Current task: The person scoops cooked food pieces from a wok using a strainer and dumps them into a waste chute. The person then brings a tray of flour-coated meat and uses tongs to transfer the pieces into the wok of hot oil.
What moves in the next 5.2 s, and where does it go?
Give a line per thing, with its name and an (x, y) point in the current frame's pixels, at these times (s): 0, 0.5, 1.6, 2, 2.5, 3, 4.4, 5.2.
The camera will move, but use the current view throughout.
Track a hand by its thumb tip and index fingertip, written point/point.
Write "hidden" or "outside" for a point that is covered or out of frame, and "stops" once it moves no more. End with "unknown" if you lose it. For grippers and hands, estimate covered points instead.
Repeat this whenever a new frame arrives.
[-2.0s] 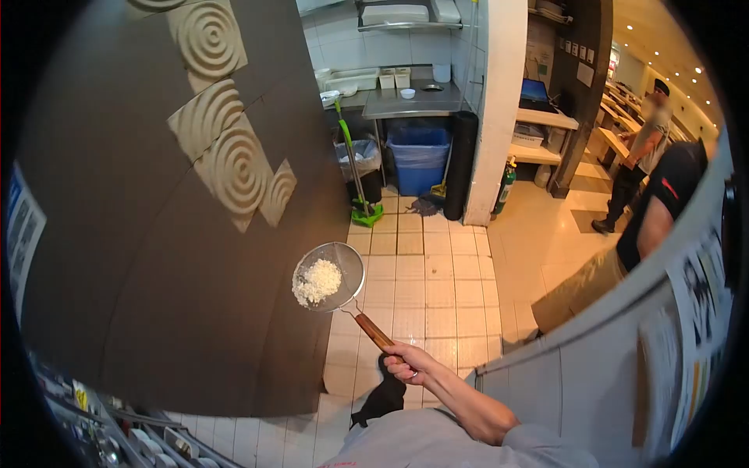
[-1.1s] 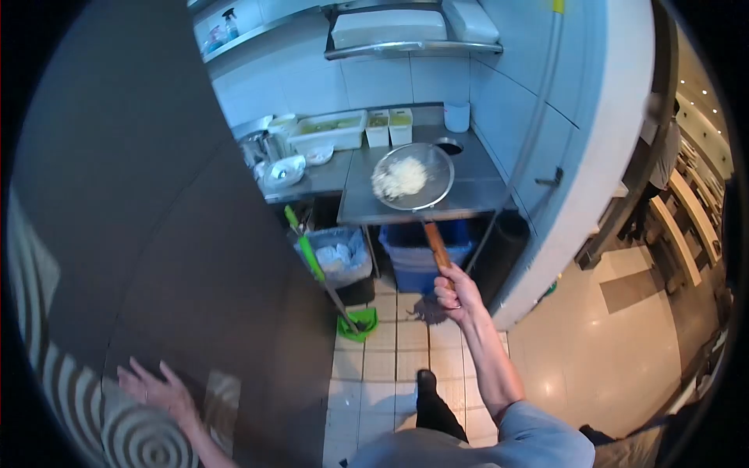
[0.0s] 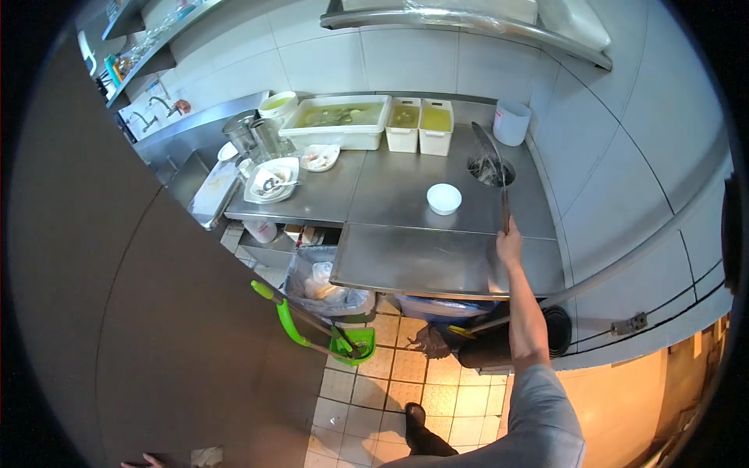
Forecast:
wire mesh strainer with wooden handle: (493, 161) (500, 183) hidden hidden hidden hidden hidden hidden
left hand: (145, 455)/(119, 463) outside unknown
right hand: (504, 233)/(515, 217) (469, 284)/(468, 281) unknown

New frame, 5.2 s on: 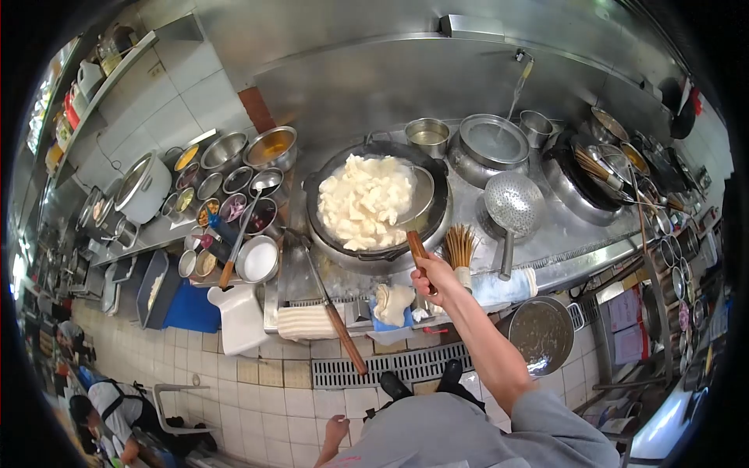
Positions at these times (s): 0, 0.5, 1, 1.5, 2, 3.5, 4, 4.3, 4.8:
wire mesh strainer with wooden handle: (400, 201) (412, 203) (437, 202) (471, 187) (563, 196) (555, 158) (425, 150) (409, 182) (403, 189)
batch of pale fried meat pieces: hidden (386, 192) (400, 190) (432, 174) (539, 188) (521, 206) stops
left hand: (348, 421)/(344, 417) (364, 418)/(361, 413) (368, 415)/(365, 410) (372, 414)/(369, 410) (382, 415)/(378, 413) (386, 428)/(384, 424) (388, 432)/(384, 428) (384, 438)/(381, 434) (375, 435)/(374, 430)
right hand: (416, 259)/(417, 256) (433, 256)/(434, 258) (472, 268)/(472, 270) (513, 274)/(512, 273) (571, 274)/(570, 269) (570, 230)/(575, 212) (468, 214)/(467, 202) (445, 235)/(443, 234) (440, 239)/(440, 242)

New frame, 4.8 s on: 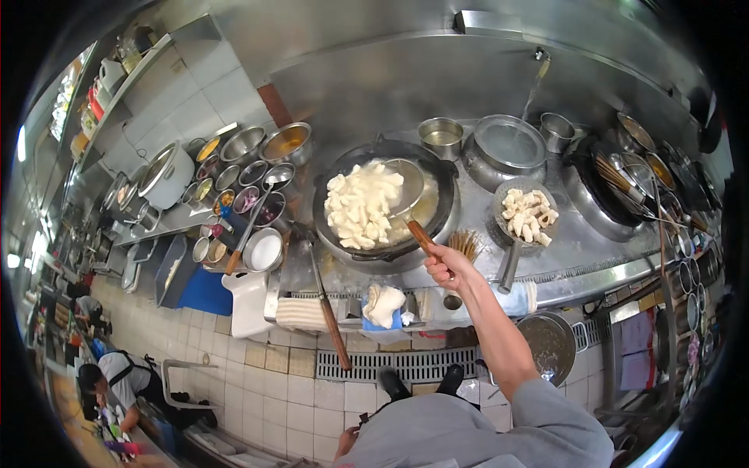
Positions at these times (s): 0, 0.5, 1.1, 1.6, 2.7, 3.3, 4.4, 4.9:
wire mesh strainer with wooden handle: (394, 192) (418, 187) (479, 190) (575, 206) (571, 165) (563, 253) hidden hidden
perforated steel skimmer ladle: (523, 218) (523, 218) (523, 218) (523, 218) (539, 231) (538, 250) hidden hidden
batch of pale fried meat pieces: (528, 215) (528, 215) (528, 215) (528, 215) (539, 227) (546, 245) hidden hidden
left hand: (358, 430)/(358, 426) (361, 420)/(361, 415) (365, 411)/(367, 405) (414, 372)/(417, 365) (520, 280)/(518, 283) (524, 278)/(515, 276) outside unknown
right hand: (429, 245)/(429, 249) (457, 253)/(456, 253) (511, 278)/(509, 274) (565, 293)/(568, 282) (591, 249)/(596, 229) (534, 345)/(552, 318) outside unknown

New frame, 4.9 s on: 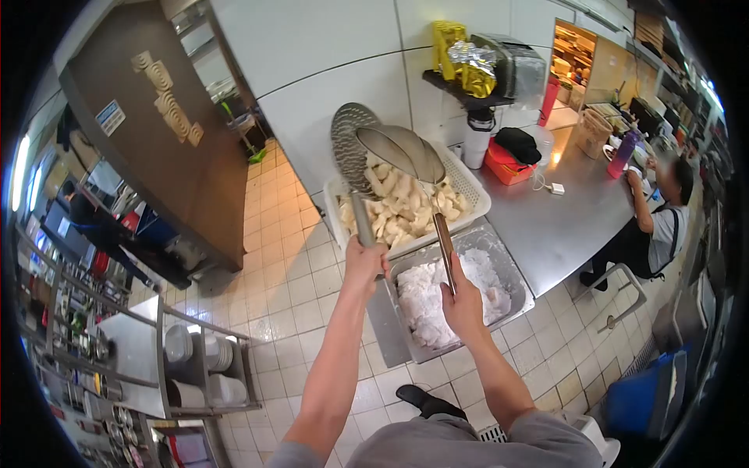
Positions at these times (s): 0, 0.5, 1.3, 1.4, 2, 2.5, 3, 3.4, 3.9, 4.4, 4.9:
wire mesh strainer with wooden handle: (406, 158) (368, 156) (396, 157) (344, 165) outside hidden hidden hidden hidden hidden hidden
perforated steel skimmer ladle: (355, 152) (260, 251) outside outside hidden hidden hidden hidden hidden hidden hidden
left hand: (383, 250)/(374, 242) (292, 350)/(286, 336) outside outside unknown
right hand: (446, 288)/(458, 254) (441, 285)/(446, 251) (446, 269)/(450, 240) (420, 292)/(424, 262) outside unknown

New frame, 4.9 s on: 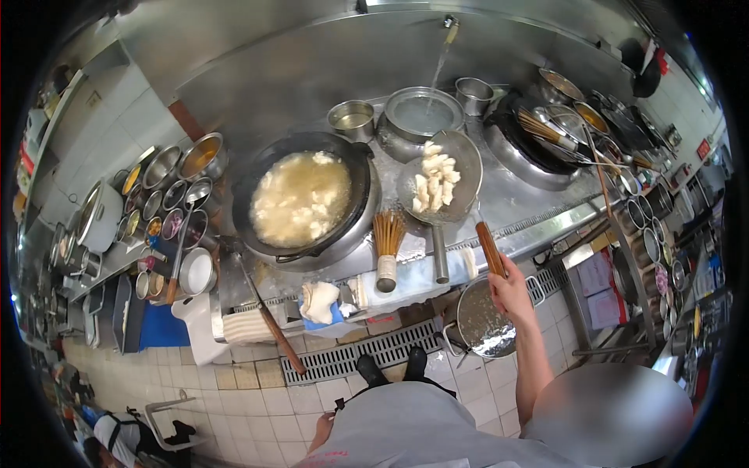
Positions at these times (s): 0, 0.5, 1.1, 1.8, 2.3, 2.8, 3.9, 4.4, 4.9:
wire mesh strainer with wooden handle: (453, 180) (469, 128) (311, 163) (278, 199) (333, 179) (459, 182) (479, 172) (488, 242) (539, 441)
perforated steel skimmer ladle: (434, 201) (434, 201) (434, 201) (434, 201) (434, 201) (434, 201) (443, 197) (438, 208) (537, 356)
batch of pale fried meat pieces: (435, 179) (437, 193) (437, 193) (437, 193) (437, 193) (437, 193) (450, 191) (446, 208) (556, 373)
left hand: (336, 416)/(334, 413) (331, 422)/(327, 417) (343, 437)/(339, 434) (337, 435)/(334, 431) (336, 427)/(334, 423) (337, 414)/(334, 409) (446, 257)/(450, 269) (431, 254)/(423, 255) (463, 404)/(456, 405)
right hand: (494, 276)/(498, 252) (492, 225)/(497, 199) (357, 226)/(354, 211) (325, 245)/(324, 240) (397, 261)/(390, 247) (504, 281)/(507, 256) (501, 274)/(507, 248) (469, 340)/(483, 310) outside

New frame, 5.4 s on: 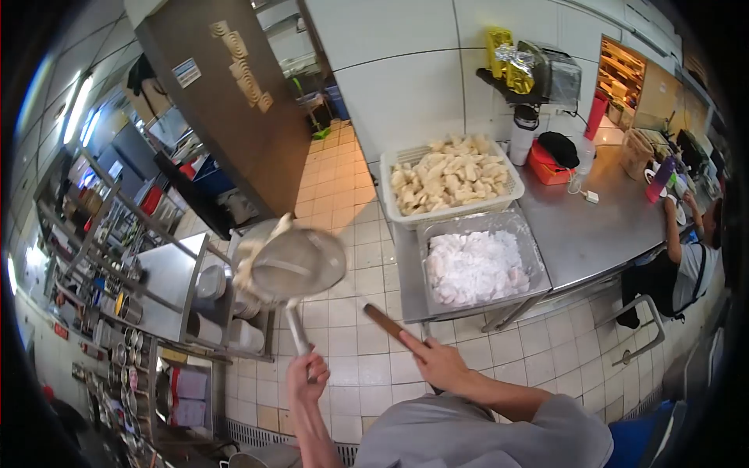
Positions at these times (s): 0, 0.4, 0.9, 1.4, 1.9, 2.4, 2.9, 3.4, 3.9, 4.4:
wire mesh strainer with wooden handle: (303, 268) (445, 150) (435, 134) (245, 303) (173, 449) hidden hidden hidden hidden hidden
perforated steel skimmer ladle: (272, 267) (393, 134) (334, 155) (206, 431) outside outside stops
batch of pale fried meat pieces: (269, 260) (422, 140) hidden hidden hidden hidden hidden hidden hidden hidden
left hand: (312, 354)/(312, 347) (412, 222)/(406, 220) (364, 239)/(356, 235) (272, 455)/(267, 451) outside outside outside outside outside outside
right hand: (418, 357)/(404, 332) (490, 274)/(497, 241) (482, 256)/(489, 225) (359, 352)/(348, 331) (252, 455)/(237, 442) unknown

